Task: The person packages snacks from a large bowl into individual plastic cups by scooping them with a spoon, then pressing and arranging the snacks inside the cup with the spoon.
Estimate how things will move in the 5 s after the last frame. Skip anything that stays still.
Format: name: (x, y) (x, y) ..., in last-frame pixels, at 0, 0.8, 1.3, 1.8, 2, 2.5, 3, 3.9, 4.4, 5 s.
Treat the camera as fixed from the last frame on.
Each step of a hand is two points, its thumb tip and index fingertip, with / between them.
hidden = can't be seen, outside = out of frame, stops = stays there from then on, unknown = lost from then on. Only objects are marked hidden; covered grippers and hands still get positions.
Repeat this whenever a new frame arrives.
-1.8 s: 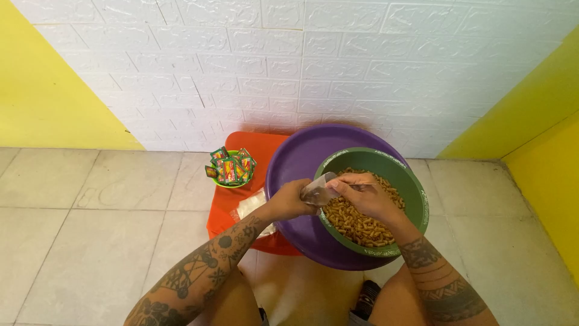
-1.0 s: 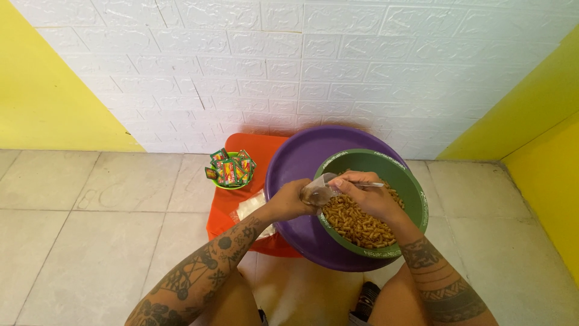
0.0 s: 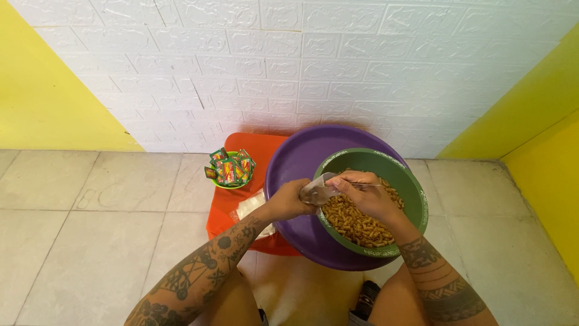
small clear plastic snack bag: (318, 190) (310, 176) (301, 170) (304, 180) (306, 183) (310, 187) (311, 188) (313, 194) (316, 187) (316, 188)
metal spoon: (346, 186) (386, 160) (377, 189) (376, 180) (381, 172) (368, 187) (362, 191) (361, 170) (341, 181) (335, 189)
left hand: (318, 211)/(316, 197) (313, 201)/(310, 187) (305, 196)/(303, 181) (307, 205)/(306, 190) (308, 208)/(307, 192) (310, 210)/(309, 195) (309, 209)/(308, 196) (309, 216)/(308, 201) (322, 211)/(321, 195) (318, 212)/(318, 194)
right hand: (335, 179)/(330, 188) (376, 153)/(371, 154) (373, 183)/(375, 188) (375, 170)/(372, 179) (382, 162)/(376, 170) (368, 182)/(366, 186) (362, 185)/(358, 191) (364, 161)/(357, 169) (343, 174)/(332, 174) (332, 188)/(322, 185)

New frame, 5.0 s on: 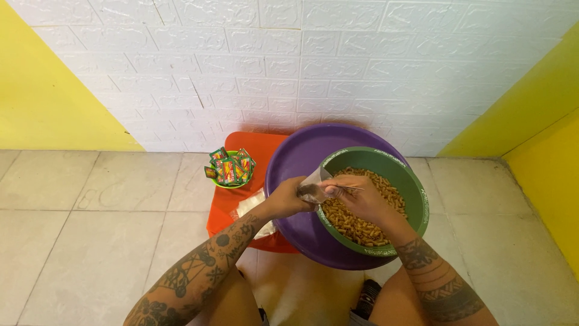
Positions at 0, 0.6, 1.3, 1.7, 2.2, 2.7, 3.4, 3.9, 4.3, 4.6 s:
small clear plastic snack bag: (315, 187) (315, 184) (315, 185) (319, 196) (324, 198) (302, 173) (300, 174) (314, 185) (324, 191) (318, 185)
metal spoon: (333, 187) (350, 170) (344, 183) (344, 182) (360, 166) (385, 183) (379, 177) (383, 161) (338, 185) (338, 182)
left hand: (317, 210)/(317, 193) (317, 205)/(313, 189) (315, 209)/(312, 194) (320, 222)/(318, 205) (325, 236)/(327, 210) (313, 208)/(312, 182) (312, 204)/(309, 186) (313, 205)/(305, 189) (331, 214)/(323, 201) (325, 215)/(322, 196)
right hand: (330, 186)/(320, 184) (329, 176)/(336, 170) (327, 189)/(335, 188) (330, 193)/(336, 190) (344, 174)/(347, 172) (384, 174)/(379, 182) (381, 166)/(374, 177) (388, 149)/(375, 159) (333, 176)/(325, 182) (339, 178)/(327, 178)

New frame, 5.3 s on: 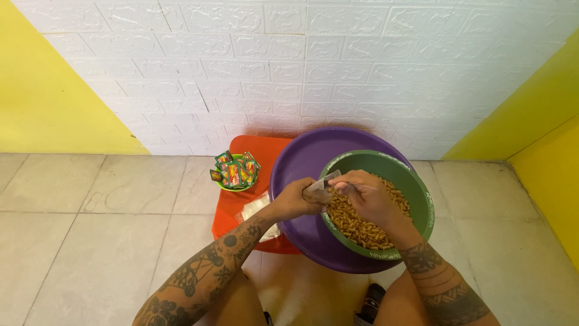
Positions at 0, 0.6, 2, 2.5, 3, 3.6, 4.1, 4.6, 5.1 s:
small clear plastic snack bag: (321, 188) (323, 188) (326, 197) (323, 186) (310, 174) (283, 163) (291, 168) (301, 177) (311, 191)
metal spoon: (343, 185) (355, 177) (358, 177) (355, 180) (401, 159) (407, 186) (379, 188) (382, 183) (387, 169)
left hand: (325, 210)/(322, 194) (325, 210)/(324, 193) (325, 226)/(326, 209) (331, 209)/(328, 191) (326, 196)/(321, 178) (295, 183)/(289, 168) (301, 189)/(297, 176) (310, 198)/(306, 185) (313, 213)/(309, 197)
right hand: (341, 181)/(331, 181) (351, 171)/(336, 175) (350, 174)/(337, 179) (345, 177)/(333, 181) (412, 147)/(390, 156) (402, 178)/(409, 189) (373, 187)/(378, 201) (378, 177)/(378, 190) (388, 160)/(380, 168)

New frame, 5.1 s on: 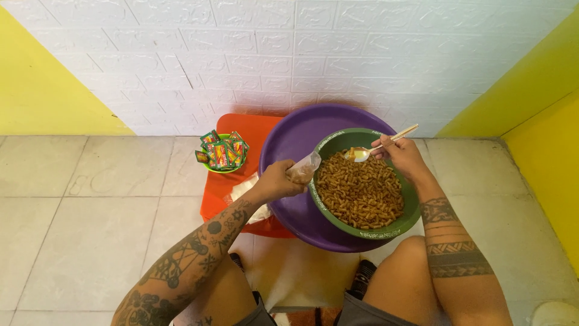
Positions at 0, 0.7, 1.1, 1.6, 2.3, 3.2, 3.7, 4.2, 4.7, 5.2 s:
small clear plastic snack bag: (303, 169) (312, 167) (307, 163) (311, 165) stops
metal spoon: (382, 145) (337, 157) (329, 163) (342, 160) (356, 154) (355, 156) (354, 154) (355, 153) (354, 157) (369, 152)
left hand: (306, 192)/(302, 176) (315, 187)/(311, 172) (312, 180)/(310, 163) (310, 179)/(312, 162) (316, 182)/(314, 163) (313, 180)/(311, 159) (313, 181)/(309, 161) (314, 185)/(313, 163) stops
right hand: (384, 135)/(375, 144) (334, 155)/(324, 156) (324, 158)/(314, 156) (329, 156)/(322, 164) (342, 148)/(332, 156) (344, 148)/(331, 152) (342, 148)/(329, 152) (341, 148)/(329, 152) (341, 151)/(328, 156) (353, 148)/(337, 154)

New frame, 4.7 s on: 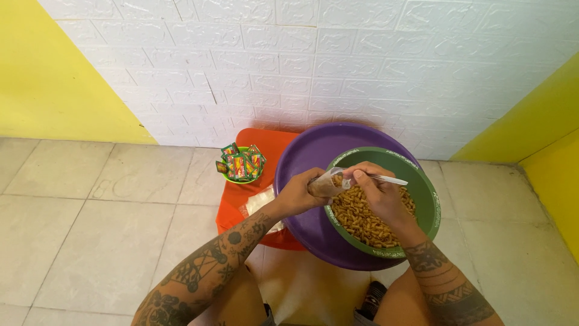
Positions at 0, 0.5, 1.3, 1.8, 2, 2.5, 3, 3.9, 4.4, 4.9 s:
small clear plastic snack bag: (329, 183) (329, 179) (323, 181) (325, 182) (323, 184) (324, 182) (311, 168) (309, 172) (325, 192) (325, 184)
metal spoon: (369, 176) (383, 172) (356, 177) (363, 175) (357, 176) (359, 179) (392, 168) (393, 182) (388, 168) (365, 175)
left hand: (330, 201)/(331, 179) (332, 201)/(331, 178) (330, 200)/(328, 177) (328, 200)/(327, 176) (329, 200)/(328, 177) (329, 199)/(329, 177) (320, 191)/(318, 168) (315, 193)/(311, 177) (322, 213)/(322, 196) (327, 208)/(325, 192)
right hand: (356, 170)/(344, 174) (368, 167)/(353, 172) (347, 171)/(334, 177) (352, 169)/(339, 175) (349, 170)/(334, 174) (348, 176)/(336, 180) (392, 161)/(385, 168) (394, 175)/(385, 183) (392, 158)/(379, 166) (358, 172)/(347, 172)

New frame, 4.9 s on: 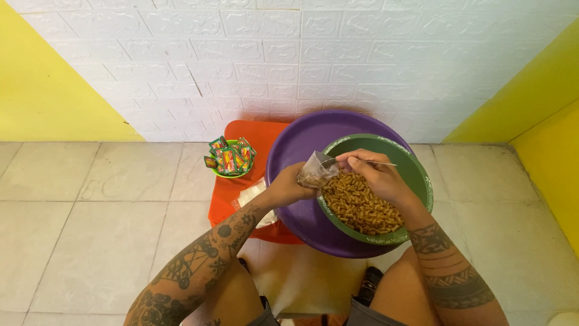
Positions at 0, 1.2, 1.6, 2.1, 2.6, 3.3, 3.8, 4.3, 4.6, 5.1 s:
metal spoon: (357, 160) (356, 166) (368, 162) (362, 162) (364, 163) (348, 173) (345, 167) (343, 168) (361, 163) (385, 146)
right hand: (351, 157)/(339, 158) (346, 166)/(334, 168) (353, 162)/(343, 162) (348, 162)/(339, 164) (349, 162)/(339, 163) (336, 174)/(326, 173) (335, 165)/(325, 167) (334, 168)/(324, 169) (345, 160)/(335, 160) (381, 134)/(361, 136)

